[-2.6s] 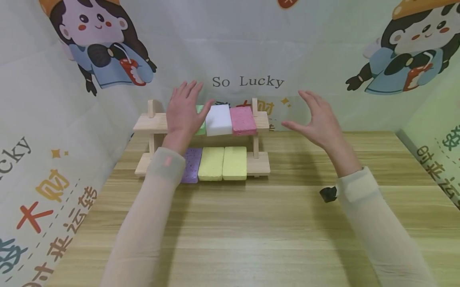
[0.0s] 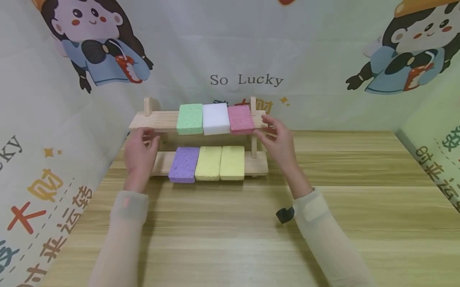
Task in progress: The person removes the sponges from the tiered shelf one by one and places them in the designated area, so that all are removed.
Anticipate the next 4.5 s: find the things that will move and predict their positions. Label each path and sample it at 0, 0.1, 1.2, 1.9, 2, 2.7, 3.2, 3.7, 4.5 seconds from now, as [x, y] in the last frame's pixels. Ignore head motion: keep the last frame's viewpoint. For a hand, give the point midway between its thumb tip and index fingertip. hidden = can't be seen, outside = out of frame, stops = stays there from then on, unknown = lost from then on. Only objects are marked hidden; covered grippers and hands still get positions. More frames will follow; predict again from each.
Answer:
pink sponge: [241, 119] [241, 119] [241, 118] [241, 120] [241, 121] [249, 118] [257, 117] [269, 116] [283, 119]
left hand: [155, 134] [154, 136] [150, 149] stops
right hand: [251, 125] [249, 125] [243, 127] [244, 128] [245, 128] [253, 128] [260, 127] [271, 126] [283, 130]

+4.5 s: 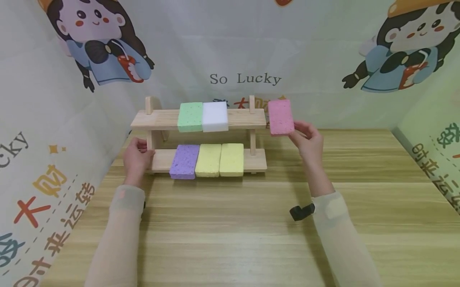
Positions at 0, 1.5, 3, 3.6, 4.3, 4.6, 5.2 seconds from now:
pink sponge: [281, 117] [285, 130] [288, 147] stops
right hand: [281, 128] [285, 139] [288, 152] [287, 154] [287, 154] [287, 154] [293, 137]

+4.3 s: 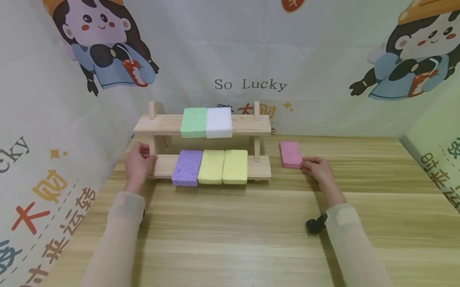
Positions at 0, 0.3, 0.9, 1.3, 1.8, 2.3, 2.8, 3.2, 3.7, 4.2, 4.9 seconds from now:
white sponge: [219, 122] [219, 122] [219, 122] [219, 122] [219, 122] [219, 122] [219, 122] [219, 121] [221, 119] [224, 118] [233, 117]
right hand: [291, 160] [291, 160] [298, 144] [291, 135] [271, 126] [243, 124] [230, 124] [226, 125] [228, 125] [231, 124] [240, 125]

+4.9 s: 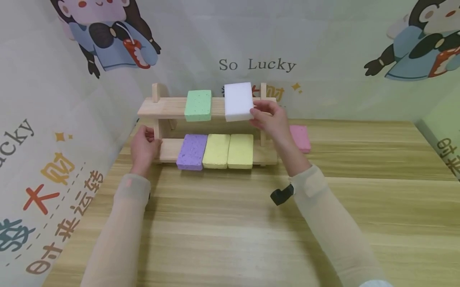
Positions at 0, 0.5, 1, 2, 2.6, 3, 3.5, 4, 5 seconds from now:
white sponge: [239, 101] [249, 99] [257, 98] [278, 101] [290, 104] [300, 106] [314, 111] [325, 118] [329, 133]
right hand: [245, 110] [255, 108] [262, 108] [281, 112] [293, 115] [301, 118] [315, 123] [323, 128] [328, 139]

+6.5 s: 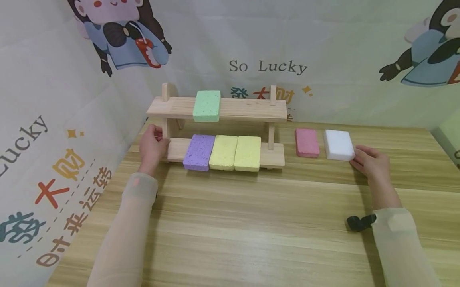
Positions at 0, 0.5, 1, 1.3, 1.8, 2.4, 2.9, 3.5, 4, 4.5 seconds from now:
right hand: [338, 147] [341, 145] [343, 144] [339, 143] [333, 142] [315, 140] [296, 137] [276, 131] [260, 128] [247, 123]

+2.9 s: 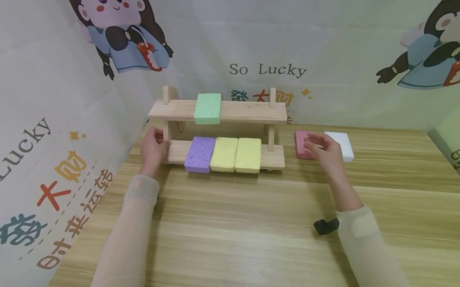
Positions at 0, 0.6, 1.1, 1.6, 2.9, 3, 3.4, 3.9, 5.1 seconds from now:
green sponge: [208, 108] [208, 108] [208, 108] [208, 108] [208, 108] [208, 108] [208, 108] [208, 110] [218, 106]
right hand: [295, 139] [276, 133] [260, 129] [247, 125] [221, 114] [219, 113] [213, 111] [214, 112] [224, 112]

